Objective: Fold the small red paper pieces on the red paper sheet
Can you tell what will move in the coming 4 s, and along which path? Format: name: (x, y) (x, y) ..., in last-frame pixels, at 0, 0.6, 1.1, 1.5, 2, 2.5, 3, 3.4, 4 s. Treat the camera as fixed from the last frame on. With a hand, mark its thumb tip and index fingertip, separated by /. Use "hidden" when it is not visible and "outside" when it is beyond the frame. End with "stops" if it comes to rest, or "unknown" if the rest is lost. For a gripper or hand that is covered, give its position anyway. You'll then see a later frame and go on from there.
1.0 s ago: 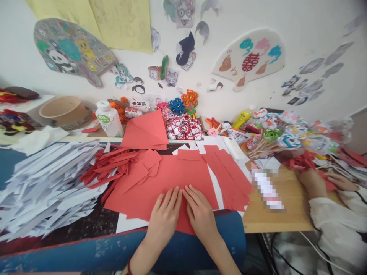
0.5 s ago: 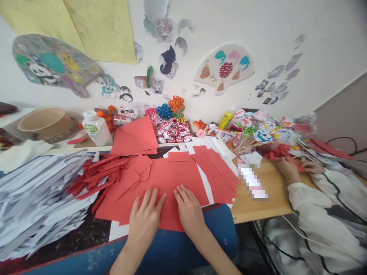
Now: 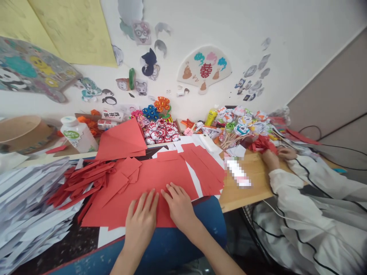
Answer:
small folded red paper piece: (158, 196) (158, 192) (157, 189) (162, 186) (163, 181) (177, 177) (177, 178) (176, 178) (171, 187)
left hand: (150, 208)/(157, 195) (151, 205)/(158, 194) (153, 203)/(157, 192) (158, 192)/(158, 185) (158, 188)/(160, 186) (175, 176)/(176, 183) (175, 184)/(173, 180) (173, 184)/(173, 181) (165, 176)/(166, 180)
right hand: (169, 198)/(161, 190) (182, 193)/(173, 186) (187, 192)/(178, 181) (187, 191)/(178, 181) (187, 187)/(179, 179) (182, 168)/(175, 165) (180, 172)/(179, 169) (177, 173)/(175, 168) (173, 175)/(173, 177)

